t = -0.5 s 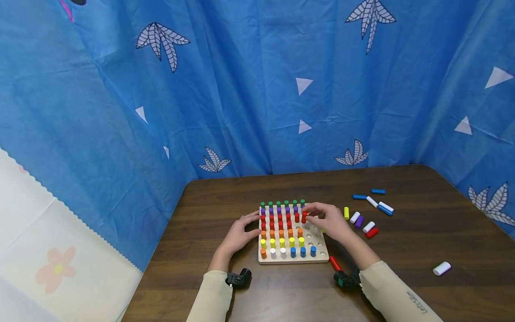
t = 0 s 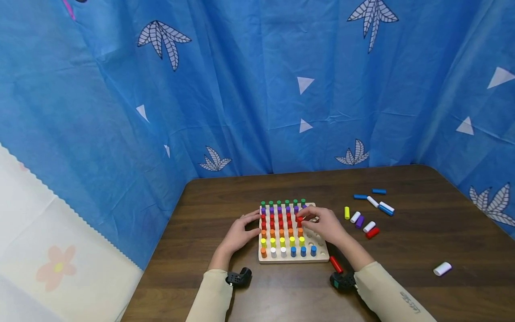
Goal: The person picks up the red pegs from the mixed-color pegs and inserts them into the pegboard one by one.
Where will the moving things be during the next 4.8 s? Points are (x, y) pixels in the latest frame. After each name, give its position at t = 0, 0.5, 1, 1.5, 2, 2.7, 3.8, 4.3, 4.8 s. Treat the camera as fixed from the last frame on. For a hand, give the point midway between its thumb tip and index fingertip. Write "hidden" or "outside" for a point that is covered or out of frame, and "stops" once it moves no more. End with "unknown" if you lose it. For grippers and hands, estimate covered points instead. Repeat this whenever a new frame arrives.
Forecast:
red peg: (336, 265) (336, 265) (336, 265) (336, 265) (336, 265) (336, 265) (339, 265) (341, 264) (341, 255)
right hand: (299, 222) (298, 224) (298, 225) (306, 223) (317, 226) (329, 247) (332, 259) (334, 261) (336, 254)

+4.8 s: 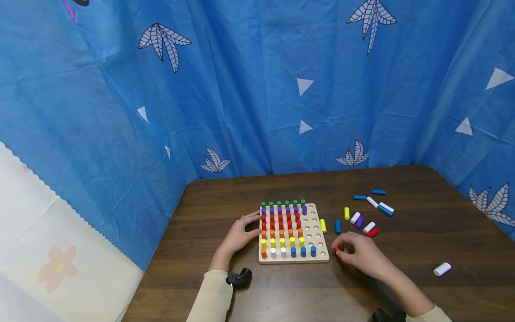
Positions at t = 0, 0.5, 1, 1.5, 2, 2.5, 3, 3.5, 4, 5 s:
red peg: (340, 254) (336, 233) (324, 217) (317, 215) (309, 214) (306, 216) stops
right hand: (336, 254) (333, 231) (323, 219) (316, 214) (308, 214) (305, 215) (305, 217) (305, 215) (310, 213) (344, 223)

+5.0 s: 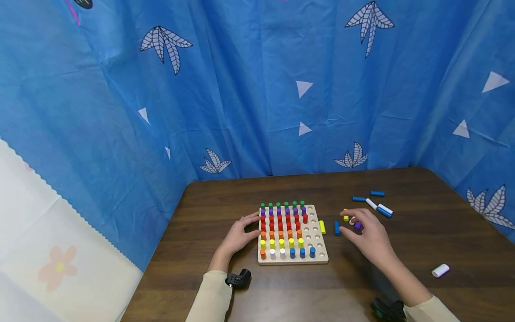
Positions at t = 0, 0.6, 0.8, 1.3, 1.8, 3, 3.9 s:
red peg: (371, 234) (371, 234) (371, 234) (371, 234) (372, 233) (365, 223) (340, 218)
right hand: (343, 224) (362, 230) (368, 231) (373, 234) (373, 235) (363, 224) (339, 219)

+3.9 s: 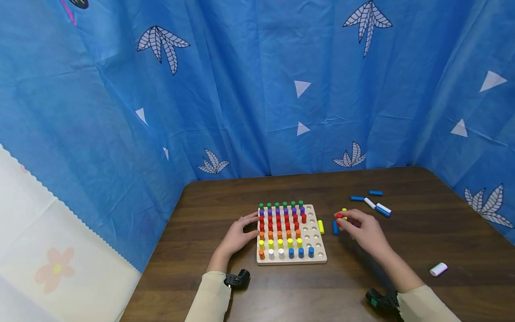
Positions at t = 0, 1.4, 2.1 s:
red peg: (339, 218) (306, 224) hidden
right hand: (338, 219) (305, 225) unknown

